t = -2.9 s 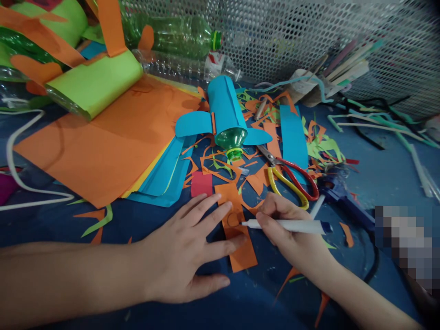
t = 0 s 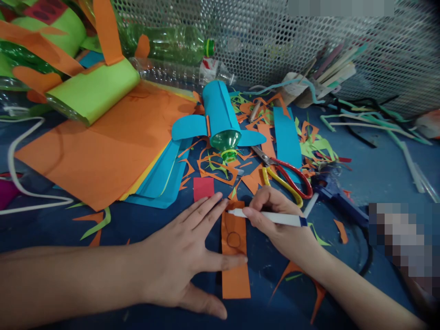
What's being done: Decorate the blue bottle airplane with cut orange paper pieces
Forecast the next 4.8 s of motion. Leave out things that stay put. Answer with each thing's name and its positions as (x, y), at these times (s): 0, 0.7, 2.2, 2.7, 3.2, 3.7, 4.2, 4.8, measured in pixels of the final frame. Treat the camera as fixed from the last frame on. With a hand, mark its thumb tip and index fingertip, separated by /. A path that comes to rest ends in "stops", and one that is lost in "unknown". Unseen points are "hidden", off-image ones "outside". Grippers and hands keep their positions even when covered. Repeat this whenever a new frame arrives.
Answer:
orange paper strip: (235, 249) hidden (236, 249) (236, 249) (235, 248) (230, 207) stops
white marker pen: (268, 217) (275, 213) (282, 215) (282, 221) (281, 226) (305, 208) (271, 216) (267, 217)
small red paper square: (203, 189) (203, 189) (203, 189) (203, 189) (203, 189) (194, 183) (197, 187) (197, 187)
right hand: (242, 207)/(257, 213) (253, 196)/(266, 210) (259, 199)/(275, 215) (257, 207)/(278, 222) (254, 214)/(278, 228) (300, 185)/(290, 200) (250, 204)/(263, 213) (246, 207)/(259, 213)

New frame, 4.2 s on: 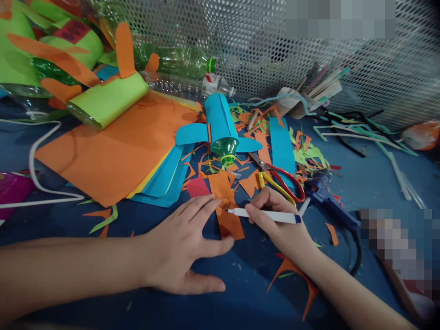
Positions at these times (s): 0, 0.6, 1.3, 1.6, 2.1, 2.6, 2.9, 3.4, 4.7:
white marker pen: (265, 215) (260, 216) (261, 225) (262, 227) (270, 210) (267, 212) (270, 214) (273, 222) (265, 228)
left hand: (223, 294)/(237, 243) (223, 301)/(233, 248) (218, 312)/(233, 251) (217, 314)/(234, 250) (219, 314)/(228, 226) (223, 303)/(223, 222) stops
right hand: (246, 204)/(258, 212) (242, 207)/(254, 213) (240, 219)/(256, 226) (242, 222)/(258, 229) (255, 198)/(265, 209) (249, 202)/(261, 211) (252, 203)/(266, 215) (254, 214)/(274, 222) (245, 222)/(263, 230)

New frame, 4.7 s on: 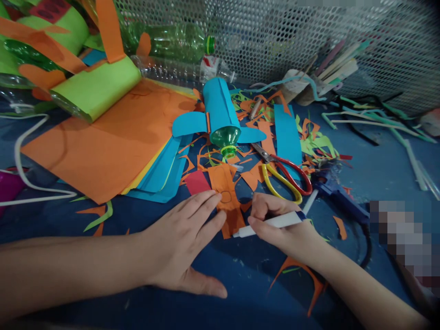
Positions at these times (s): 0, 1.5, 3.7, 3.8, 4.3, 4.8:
orange paper strip: (227, 201) (239, 226) (330, 37) (334, 37) (326, 72) (328, 74)
white marker pen: (270, 224) (255, 185) stops
red and yellow scissors: (278, 170) (282, 166) (317, 198) (315, 198) (321, 201) (316, 197)
left hand: (226, 301)/(225, 217) (217, 214)/(238, 202) (340, 37)/(312, 66) (344, 43)/(312, 75) (343, 78)/(314, 91) (344, 78)/(323, 90)
right hand: (248, 218)/(267, 226) (272, 185)/(263, 163) (335, 192)/(285, 196) (329, 198)/(285, 201) (328, 194)/(293, 204) (325, 193)/(289, 203)

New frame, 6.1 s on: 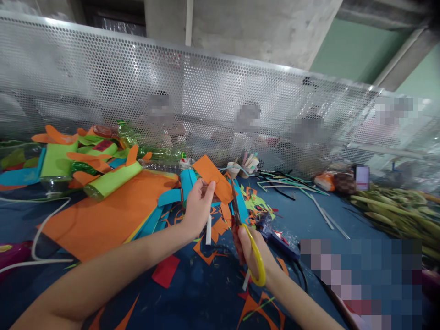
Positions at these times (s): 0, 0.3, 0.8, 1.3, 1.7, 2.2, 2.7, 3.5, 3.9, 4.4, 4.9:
orange paper strip: (214, 179) (213, 178) (214, 177) (214, 177) (214, 177) (218, 178) (224, 183) stops
right hand: (236, 225)/(241, 244) (235, 225)/(242, 244) (234, 227)/(240, 246) (234, 227)/(241, 245) (233, 228)/(242, 249) (233, 231)/(227, 248) (236, 228)/(229, 243) (236, 227)/(239, 246) (236, 228)/(241, 246) stops

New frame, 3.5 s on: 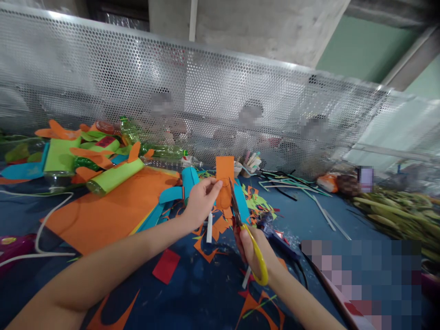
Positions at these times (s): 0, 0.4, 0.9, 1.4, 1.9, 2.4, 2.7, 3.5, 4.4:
orange paper strip: (225, 182) (224, 181) (223, 182) (224, 182) (228, 185) (229, 185) (231, 186) stops
left hand: (223, 182)/(223, 187) (222, 181)/(224, 187) (222, 181)/(224, 188) (222, 180)/(222, 190) (229, 187)/(229, 190) (230, 187)/(232, 189) (233, 187)/(231, 191) (235, 190)/(229, 196) (235, 189)/(233, 195)
right hand: (237, 226)/(240, 244) (237, 226)/(241, 245) (236, 227)/(242, 245) (237, 228)/(244, 245) (238, 229)/(235, 242) (242, 228)/(236, 242) (242, 228)/(236, 241) (242, 228)/(244, 242) (247, 225)/(241, 242)

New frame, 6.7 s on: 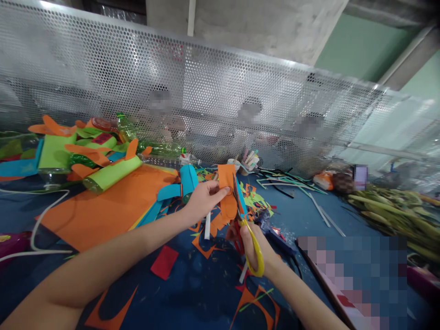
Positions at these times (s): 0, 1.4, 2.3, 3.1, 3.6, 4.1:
orange paper strip: (228, 190) (227, 186) (228, 187) (231, 191) (232, 195) (234, 197)
left hand: (232, 189)/(228, 197) (229, 184)/(231, 189) (230, 186)/(228, 194) (234, 191)/(233, 197) (236, 194)/(228, 205) (238, 195)/(229, 208)
right hand: (239, 224)/(232, 240) (238, 223)/(243, 239) (240, 221)/(238, 241) unknown

